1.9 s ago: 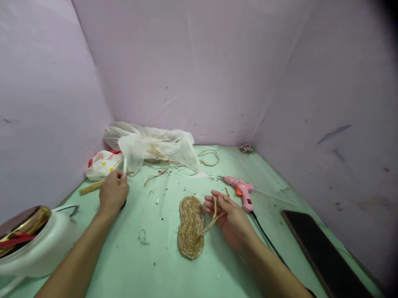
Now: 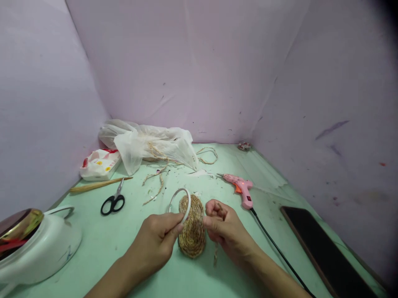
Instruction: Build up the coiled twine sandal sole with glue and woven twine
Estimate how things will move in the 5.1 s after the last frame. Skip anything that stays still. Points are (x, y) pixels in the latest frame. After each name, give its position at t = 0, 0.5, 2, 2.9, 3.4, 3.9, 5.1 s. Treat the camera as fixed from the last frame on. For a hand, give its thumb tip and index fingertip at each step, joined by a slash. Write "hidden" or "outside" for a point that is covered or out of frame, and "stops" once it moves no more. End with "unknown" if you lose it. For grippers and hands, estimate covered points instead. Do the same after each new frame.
thin white tape roll: (180, 205) (193, 213) (194, 211) (197, 211) (193, 213) (193, 213) (194, 216)
short braided twine piece: (217, 243) (222, 243) (221, 235) (220, 240) (223, 241) (221, 242) (222, 251)
left hand: (185, 224)/(190, 234) (184, 233)/(194, 239) (182, 236)/(200, 233) (189, 239)/(198, 242) (186, 236)/(199, 232) (187, 237)/(201, 234) (194, 235)/(196, 243)
right hand: (203, 218)/(211, 216) (207, 206)/(220, 217) (196, 226)/(197, 222) (195, 226)/(193, 226) (199, 218)/(198, 221) (199, 220)/(199, 220) (202, 212)/(211, 223)

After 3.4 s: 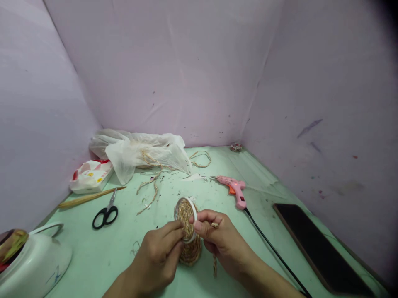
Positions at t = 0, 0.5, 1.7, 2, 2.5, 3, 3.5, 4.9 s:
thin white tape roll: (186, 219) (186, 218) (187, 222) (187, 223) (174, 226) (178, 224) (172, 221) (174, 218)
short braided twine piece: (215, 244) (214, 246) (215, 254) (214, 255) (208, 266) (208, 263) (206, 240) (202, 247)
left hand: (180, 243)/(193, 238) (181, 244)/(194, 240) (188, 241)/(191, 249) (186, 243)/(190, 253) (183, 245)/(185, 260) (185, 244)/(191, 256) (180, 240)/(182, 251) (174, 237)/(180, 244)
right hand: (191, 223)/(191, 226) (191, 225)/(192, 226) (194, 217)/(205, 227) (193, 217)/(199, 227) (189, 230)/(197, 235) (197, 238)/(193, 233) (190, 228)/(188, 219) (191, 230)/(196, 241)

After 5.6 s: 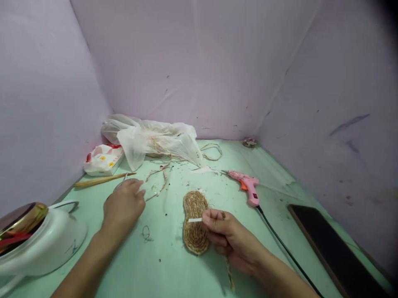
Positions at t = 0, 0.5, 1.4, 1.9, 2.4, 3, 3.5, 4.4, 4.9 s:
short braided twine piece: (228, 261) (226, 256) (197, 232) (216, 249) (216, 250) (212, 253) (203, 227) (206, 238) (211, 233)
small white tape strip: (195, 220) (212, 224) (182, 211) (194, 219) (194, 221) (196, 226) (198, 224) (195, 230) (199, 225)
left hand: (143, 191)/(145, 187) (171, 216)/(171, 224) (194, 220)/(181, 218) (195, 221)/(191, 230) (198, 220)/(190, 232) (197, 229)/(192, 236) (197, 219)/(192, 238) (196, 237)/(196, 248) (197, 235)/(196, 243)
right hand: (201, 219)/(214, 225) (198, 223)/(199, 208) (192, 228)/(188, 247) (197, 220)/(193, 218) (195, 223)/(192, 222) (196, 227)/(196, 232) (209, 227)/(201, 227) (200, 237)/(205, 235) (198, 236)/(198, 233)

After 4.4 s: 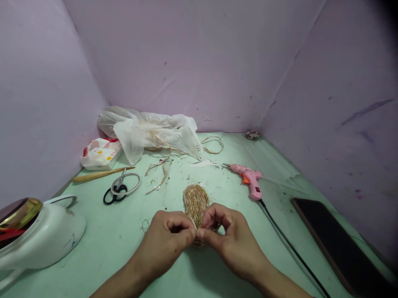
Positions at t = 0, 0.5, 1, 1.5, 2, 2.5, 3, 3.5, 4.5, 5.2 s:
short braided twine piece: (205, 233) (210, 228) (205, 232) (207, 243) (203, 235) (211, 243) (206, 247) (200, 237) (206, 240) (210, 247)
small white tape strip: (194, 225) (198, 220) (191, 225) (194, 223) (195, 221) (197, 226) (193, 236) (195, 227) stops
left hand: (194, 233)/(195, 244) (195, 231)/(195, 238) (191, 225)/(191, 230) (195, 222)/(193, 231) (199, 225)/(195, 237) (193, 234)/(194, 242) (191, 239)/(189, 247) (190, 225)/(190, 232) (197, 237)/(193, 242) (193, 230)/(192, 240)
right hand: (198, 232)/(204, 231) (197, 231)/(197, 228) (198, 230)/(193, 232) (194, 227)/(193, 230) (199, 223)/(193, 226) (198, 224)/(200, 226) (192, 240)/(201, 238) (196, 235)/(197, 226) (195, 228)/(200, 235) (194, 228)/(199, 242)

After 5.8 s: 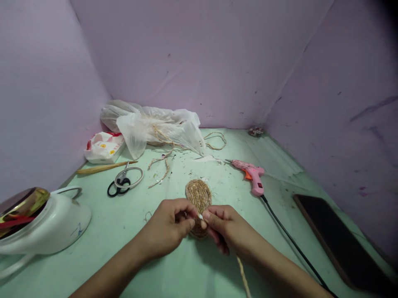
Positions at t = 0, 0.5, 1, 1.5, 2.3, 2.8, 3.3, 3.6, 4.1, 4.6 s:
short braided twine piece: (238, 259) (233, 262) (239, 266) (219, 242) (201, 257) (202, 250) (198, 245) stops
left hand: (197, 222)/(198, 224) (196, 220)/(199, 229) (185, 225)/(192, 234) (192, 212)/(195, 220) (199, 213)/(198, 226) (196, 216)/(198, 225) (197, 216)/(194, 221) (198, 218)/(195, 223) stops
right hand: (197, 212)/(203, 228) (196, 214)/(203, 233) (196, 223)/(192, 242) (198, 222)/(198, 233) (198, 210)/(199, 213) (200, 209)/(198, 219) (198, 213)/(195, 221) stops

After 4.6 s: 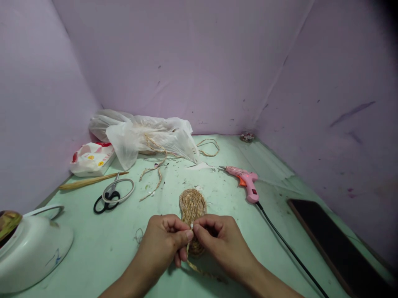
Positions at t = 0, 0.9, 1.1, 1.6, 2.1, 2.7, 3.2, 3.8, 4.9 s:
short braided twine piece: (192, 266) (192, 264) (193, 265) (194, 263) (195, 260) (195, 268) (194, 259) (193, 248) (192, 245)
left hand: (194, 232)/(189, 239) (194, 232)/(189, 239) (195, 231)/(189, 238) (195, 229)/(189, 235) (194, 228)/(192, 233) (192, 230)/(197, 231) (193, 233)/(197, 233) (195, 235)/(196, 242) (194, 234)/(200, 235)
right hand: (194, 227)/(190, 240) (194, 227)/(191, 239) (195, 228)/(192, 240) (195, 228)/(189, 238) (196, 230)/(192, 239) (195, 233)/(186, 241) stops

